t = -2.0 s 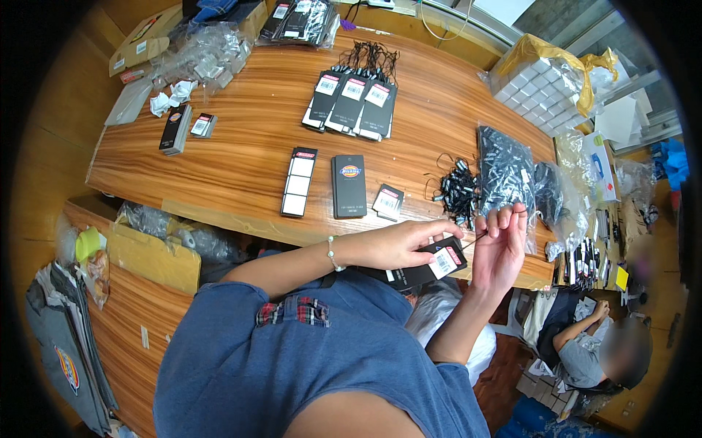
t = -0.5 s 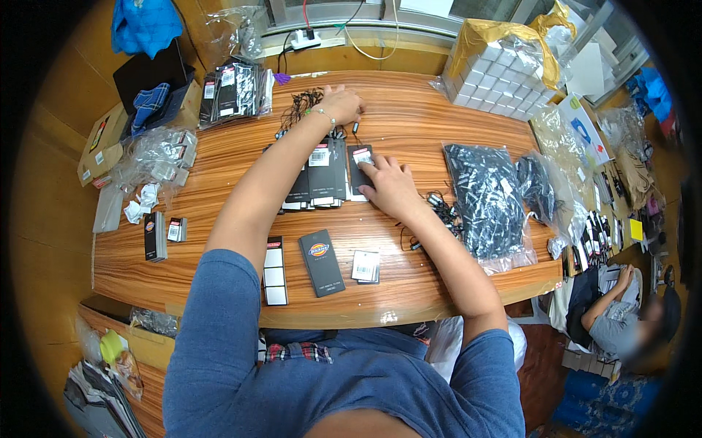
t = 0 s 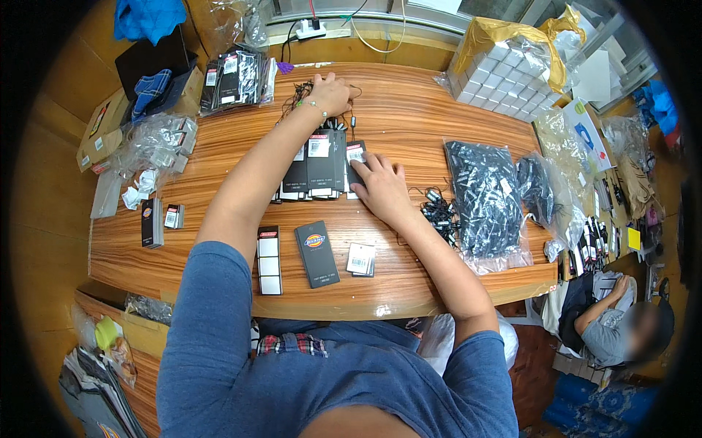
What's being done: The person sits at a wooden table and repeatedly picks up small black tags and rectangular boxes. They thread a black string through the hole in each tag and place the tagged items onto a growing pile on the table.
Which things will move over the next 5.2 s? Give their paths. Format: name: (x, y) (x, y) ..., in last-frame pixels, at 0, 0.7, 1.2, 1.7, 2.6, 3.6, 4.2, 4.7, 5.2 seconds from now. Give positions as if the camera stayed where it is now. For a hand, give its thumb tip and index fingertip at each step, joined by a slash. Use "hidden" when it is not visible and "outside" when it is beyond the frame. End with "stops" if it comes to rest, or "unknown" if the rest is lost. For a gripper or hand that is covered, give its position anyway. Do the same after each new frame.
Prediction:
large black Dickies logo tag: (317, 254) (317, 254) (317, 254) (317, 254) (317, 254) (317, 254) (316, 261) (317, 259) (316, 290)
small barcode tag: (361, 258) (361, 258) (361, 258) (361, 258) (361, 258) (361, 258) (358, 258) (362, 258) (348, 288)
left hand: (348, 110)/(352, 95) outside outside outside (208, 372)/(230, 342) (322, 263)/(323, 225) (319, 268)/(320, 226) (317, 266)/(317, 227) (310, 269)/(314, 255)
right hand: (355, 187)/(357, 161) (372, 196)/(377, 167) (380, 253)/(375, 236) (537, 434)/(533, 420) (449, 417)/(441, 397) (367, 269)/(378, 255) (367, 264)/(374, 241) (368, 261)/(374, 244) (353, 281)/(355, 275)

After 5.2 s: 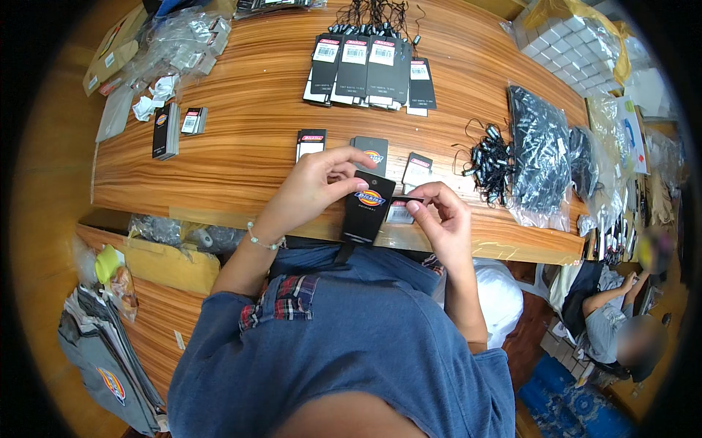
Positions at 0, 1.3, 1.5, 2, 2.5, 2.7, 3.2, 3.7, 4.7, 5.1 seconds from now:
large black Dickies logo tag: (367, 208) (435, 43) (398, 21) (370, 9) (384, 40) (405, 65) (447, 72) (409, 36) (386, 3) outside
small barcode tag: (404, 210) (419, 32) (390, 20) (374, 14) (394, 43) (409, 63) (446, 69) (407, 39) (390, 5) outside
black string with plastic seal: hidden (490, 195) (504, 200) (534, 190) (588, 170) (595, 168) (465, 17) (442, 11) (449, 37) (436, 47)
left hand: (363, 183)/(369, 167) (394, 17)/outside (370, 10)/outside (359, 10)/outside (385, 33)/(417, 2) (394, 50)/(423, 34) (432, 60)/(444, 44) (395, 32)/(403, 20) (383, 5)/outside outside
right hand: (410, 203)/(413, 197) (489, 202)/(492, 198) (506, 198)/(507, 198) (546, 184)/(556, 189) (598, 165)/(603, 167) (609, 158)/(611, 155) (494, 7)/(500, 4) (472, 0)/outside (509, 0)/outside (425, 5)/(425, 5)

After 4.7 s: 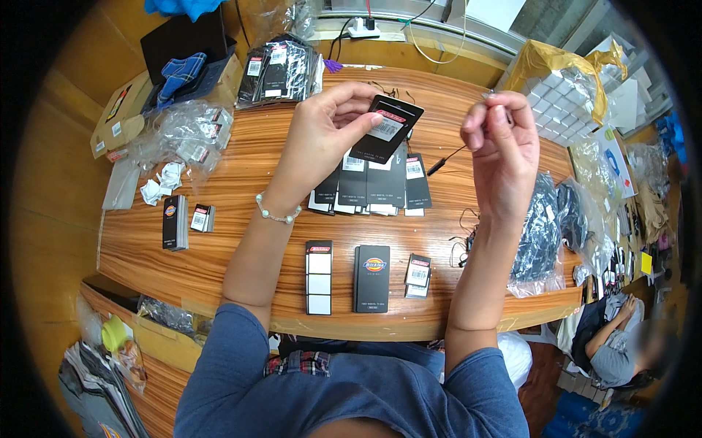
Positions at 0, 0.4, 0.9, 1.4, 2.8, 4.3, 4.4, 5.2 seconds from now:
large black Dickies logo tag: (385, 130) (379, 124) (375, 122) (371, 123) (394, 116) (383, 153) (383, 152) (403, 135)
small barcode tag: (387, 124) (382, 116) (377, 115) (375, 115) (394, 118) (391, 143) (392, 142) (402, 145)
black string with plastic seal: (444, 161) (431, 165) (420, 125) (439, 112) (403, 126) hidden hidden (393, 154)
left hand: (380, 119)/(379, 99) (374, 111)/(371, 90) (371, 110)/(370, 90) (371, 107)/(366, 88) (388, 123)/(389, 109) (388, 137)/(391, 118) (388, 138)/(391, 118) (384, 132)/(399, 121)
right hand: (499, 109)/(491, 96) (419, 120)/(419, 118) (432, 114)/(423, 106) (430, 114)/(443, 99) (409, 125)/(412, 127) (404, 126)/(422, 108) (403, 127)/(419, 109) (416, 122)/(408, 124)

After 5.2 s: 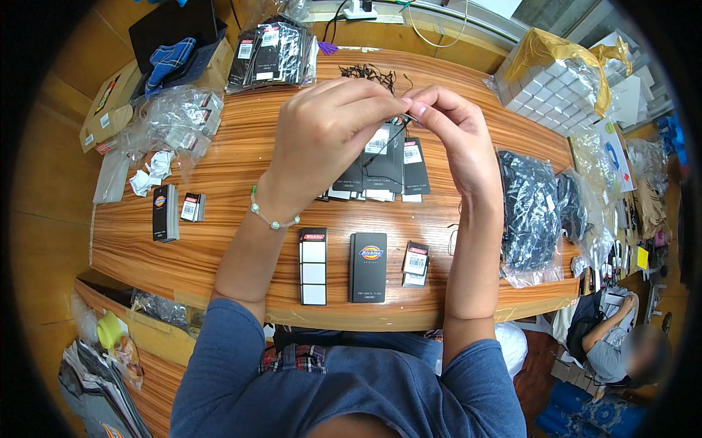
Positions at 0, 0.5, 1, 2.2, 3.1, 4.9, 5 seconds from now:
large black Dickies logo tag: (404, 117) (414, 132) (459, 180) (410, 188) (391, 167) (413, 141) (413, 147)
small barcode tag: (402, 128) (409, 130) (461, 173) hidden hidden hidden hidden
black string with plastic seal: (393, 137) (443, 115) (471, 143) (430, 148) (410, 140) (438, 109) (438, 110)
narrow tag with white labels: (314, 266) (314, 266) (314, 266) (393, 104) (396, 118) (408, 119) (408, 119)
left hand: (383, 114)/(400, 102) (402, 131)/(411, 113) (333, 205)/(333, 173) (390, 110)/(392, 82) (394, 124)/(406, 98) (386, 121)/(397, 113) (383, 122)/(392, 112)
right hand: (417, 104)/(408, 106) (519, 87)/(501, 77) (528, 95)/(511, 76) (430, 104)/(441, 83) (418, 102)/(424, 77) (505, 80)/(493, 80) (504, 81)/(492, 80)

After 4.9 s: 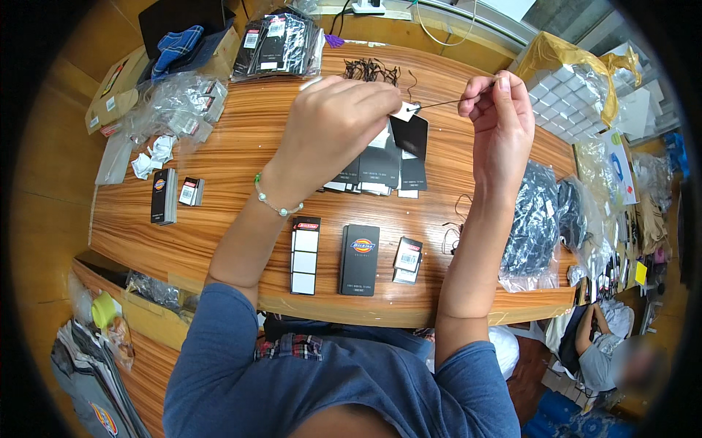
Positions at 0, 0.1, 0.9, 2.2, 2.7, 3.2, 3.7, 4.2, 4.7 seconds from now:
large black Dickies logo tag: (409, 135) (408, 141) (403, 168) (379, 142) (399, 143) (392, 164) (392, 165) (374, 180) (380, 173)
small barcode tag: hidden hidden hidden hidden (396, 137) (390, 148) (383, 159) (376, 172) (381, 157)
black string with plastic seal: (435, 104) (436, 105) (438, 104) (405, 99) (391, 92) (393, 101) (390, 105) (389, 120) (375, 128)
narrow tag with white labels: (403, 112) (403, 111) (399, 173) (372, 147) hidden hidden hidden hidden hidden
left hand: (382, 114)/(392, 106) (379, 114)/(388, 105) (407, 131)/(411, 108) (386, 95)/(394, 82) (376, 88)/(385, 74) (375, 91)/(382, 79) (370, 93)/(378, 80) (375, 111)/(381, 103) (363, 112)/(372, 100)
right hand: (505, 78)/(493, 77) (504, 79)/(492, 78) (487, 87)/(476, 78) (454, 84)/(454, 70) (415, 101)/(422, 87) (417, 105)/(425, 88) (410, 108)/(418, 93) (401, 123)/(408, 101) (386, 124)/(391, 92)

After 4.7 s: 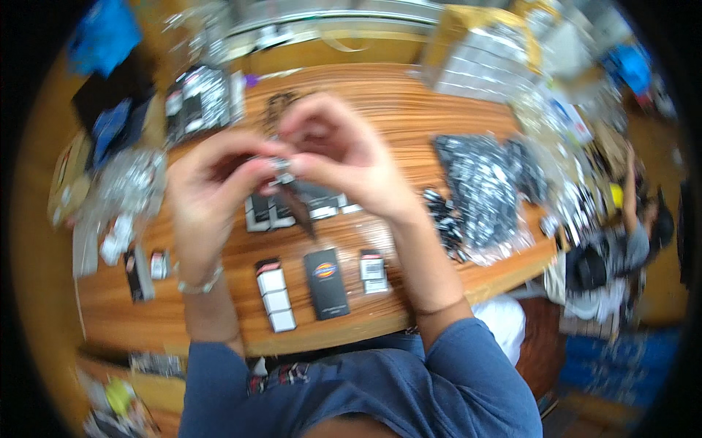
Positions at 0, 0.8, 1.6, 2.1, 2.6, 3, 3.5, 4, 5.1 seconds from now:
large black Dickies logo tag: (298, 208) (324, 184) (312, 235) (298, 283) (304, 178) (306, 159) (353, 143) (353, 170) (347, 175)
small barcode tag: (297, 195) (318, 169) (323, 211) (298, 263) (288, 149) (295, 138) (352, 120) (351, 156) (343, 162)
black string with plastic seal: (282, 170) (332, 114) (347, 138) (379, 135) (284, 90) (311, 80) (337, 73) (333, 114) (333, 125)
narrow tag with white labels: hidden hidden (253, 278) (281, 249) (306, 225) (314, 198) (374, 159) (370, 182) hidden
left hand: (267, 159)/(272, 144) (285, 160)/(272, 124) (325, 207)/(332, 144) (268, 272)/(323, 188) (274, 138)/(253, 82) (278, 129)/(258, 80) (317, 68)/(335, 60) (329, 77)/(336, 74) (315, 68)/(311, 67)
right hand: (289, 164)/(286, 131) (340, 85)/(315, 100) (353, 79)/(336, 88) (390, 70)/(374, 80) (292, 123)/(285, 92) (291, 124)/(283, 108) (355, 108)/(346, 97) (353, 150)/(349, 139) (345, 156)/(344, 144)

